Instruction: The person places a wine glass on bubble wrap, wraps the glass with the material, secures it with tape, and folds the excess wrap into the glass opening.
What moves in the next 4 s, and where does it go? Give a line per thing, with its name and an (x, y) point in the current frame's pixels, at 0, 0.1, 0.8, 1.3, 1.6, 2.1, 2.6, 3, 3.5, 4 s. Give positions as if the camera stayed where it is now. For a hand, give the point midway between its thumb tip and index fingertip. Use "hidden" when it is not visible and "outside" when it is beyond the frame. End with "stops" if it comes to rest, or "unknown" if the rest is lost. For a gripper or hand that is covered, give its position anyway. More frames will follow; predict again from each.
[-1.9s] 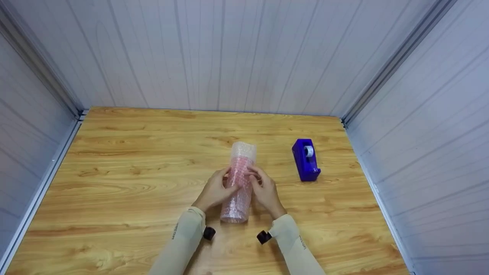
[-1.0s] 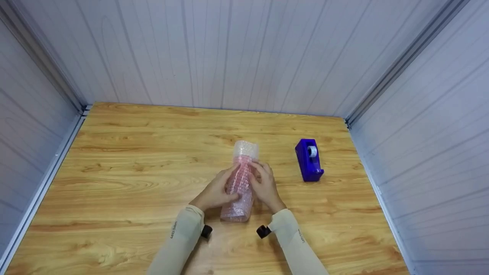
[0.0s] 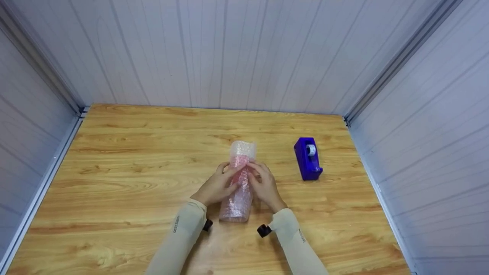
right hand: (245, 167) (245, 167) (288, 166) (316, 164) (317, 164) (316, 163) (318, 162) (318, 163) (319, 167) (319, 172)

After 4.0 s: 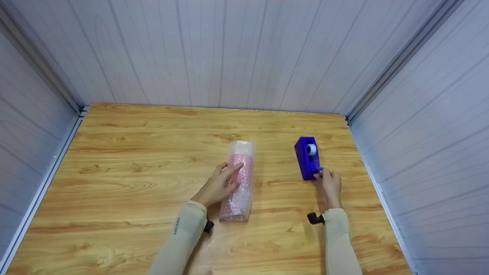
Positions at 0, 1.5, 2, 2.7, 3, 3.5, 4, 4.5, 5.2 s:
piece of clear tape: (319, 171) (314, 180) (299, 177) (284, 174) (275, 173) (259, 172) (245, 167) (243, 167) hidden
right hand: (320, 171) (311, 178) (300, 174) (282, 173) (275, 171) (257, 166) (244, 166) stops

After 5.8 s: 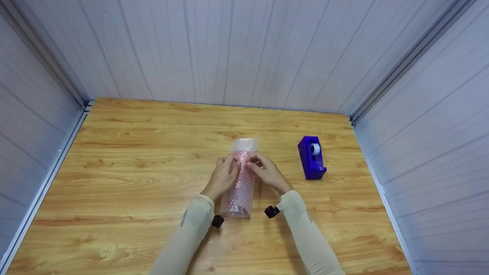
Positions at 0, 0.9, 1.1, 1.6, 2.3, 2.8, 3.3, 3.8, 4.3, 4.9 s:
red wine glass in bubble wrap: (241, 178) (242, 178) (242, 178) (242, 178) (242, 178) (245, 172) (248, 164) stops
left hand: (237, 162) (237, 161) (236, 161) (233, 158) (234, 161) (238, 155) (239, 151) (240, 155) (241, 157) (244, 153)
right hand: (245, 161) (247, 163) (247, 163) (249, 162) (249, 165) (252, 157) (255, 153) (257, 157) (259, 159) (262, 152)

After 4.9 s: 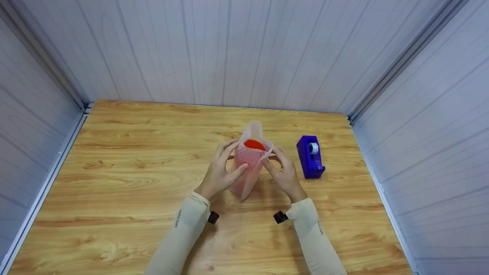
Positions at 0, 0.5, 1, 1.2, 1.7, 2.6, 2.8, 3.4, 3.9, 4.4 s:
red wine glass in bubble wrap: (250, 162) (248, 165) (246, 168) stops
left hand: (242, 152) (240, 151) (240, 154) (240, 157) (241, 161) (245, 163) stops
right hand: (261, 151) (261, 152) (254, 157) (253, 159) (252, 161) (252, 154) (250, 155) (251, 156) (247, 160) (248, 162)

